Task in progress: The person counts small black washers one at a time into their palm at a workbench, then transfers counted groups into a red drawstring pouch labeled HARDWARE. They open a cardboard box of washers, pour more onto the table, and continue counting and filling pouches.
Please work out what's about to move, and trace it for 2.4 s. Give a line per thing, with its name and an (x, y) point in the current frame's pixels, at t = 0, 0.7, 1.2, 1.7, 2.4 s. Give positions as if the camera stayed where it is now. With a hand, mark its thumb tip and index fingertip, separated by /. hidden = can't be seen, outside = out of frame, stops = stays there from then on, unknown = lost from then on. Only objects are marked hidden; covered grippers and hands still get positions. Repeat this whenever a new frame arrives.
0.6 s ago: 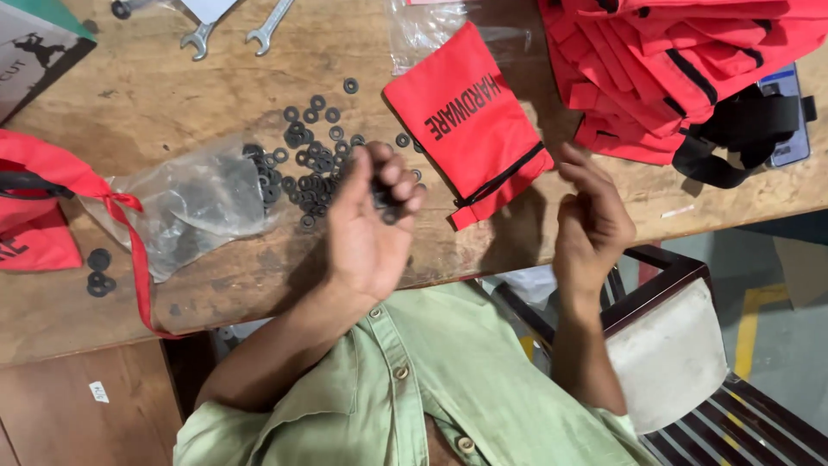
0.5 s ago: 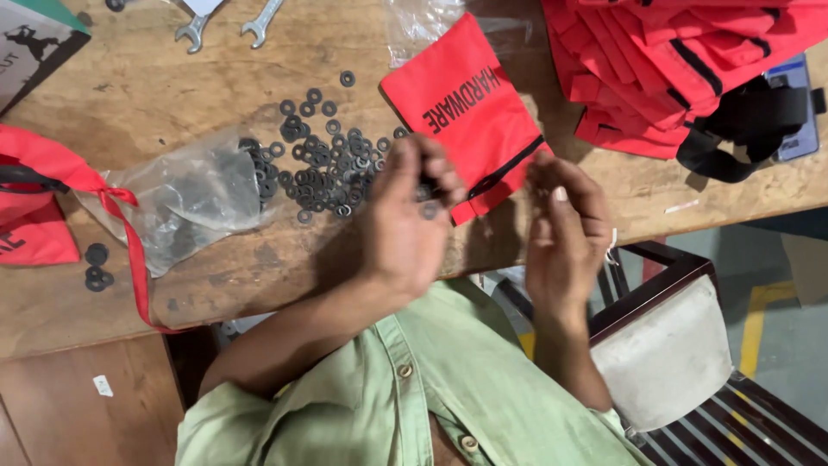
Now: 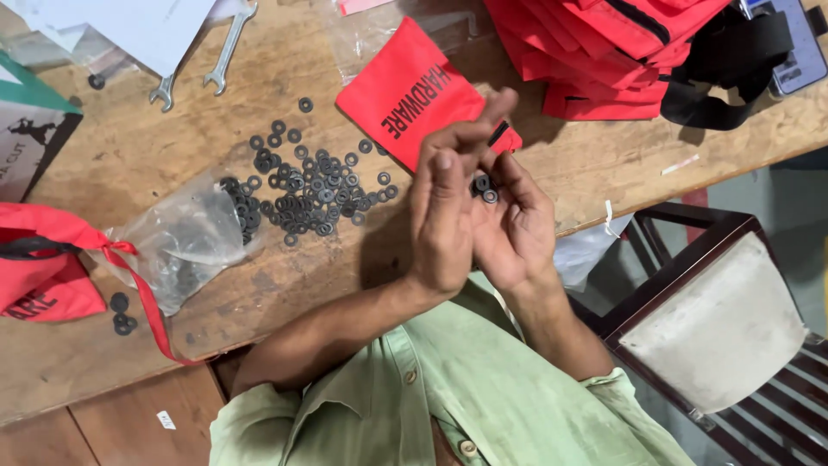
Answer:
red HARDWARE zip pouch: (417, 98) (464, 95) (508, 105) (519, 121) (475, 94)
handful of small black washers: (485, 188) (545, 191) (531, 176) hidden hidden
left hand: (448, 154)/(488, 135) (507, 153)/(510, 138) (530, 166)/(540, 148) (514, 149)/(522, 130) (500, 151)/(504, 134)
right hand: (513, 160)/(480, 149) (592, 161)/(535, 152) (593, 133)/(533, 128) (638, 124)/(530, 115) (559, 121)/(553, 84)

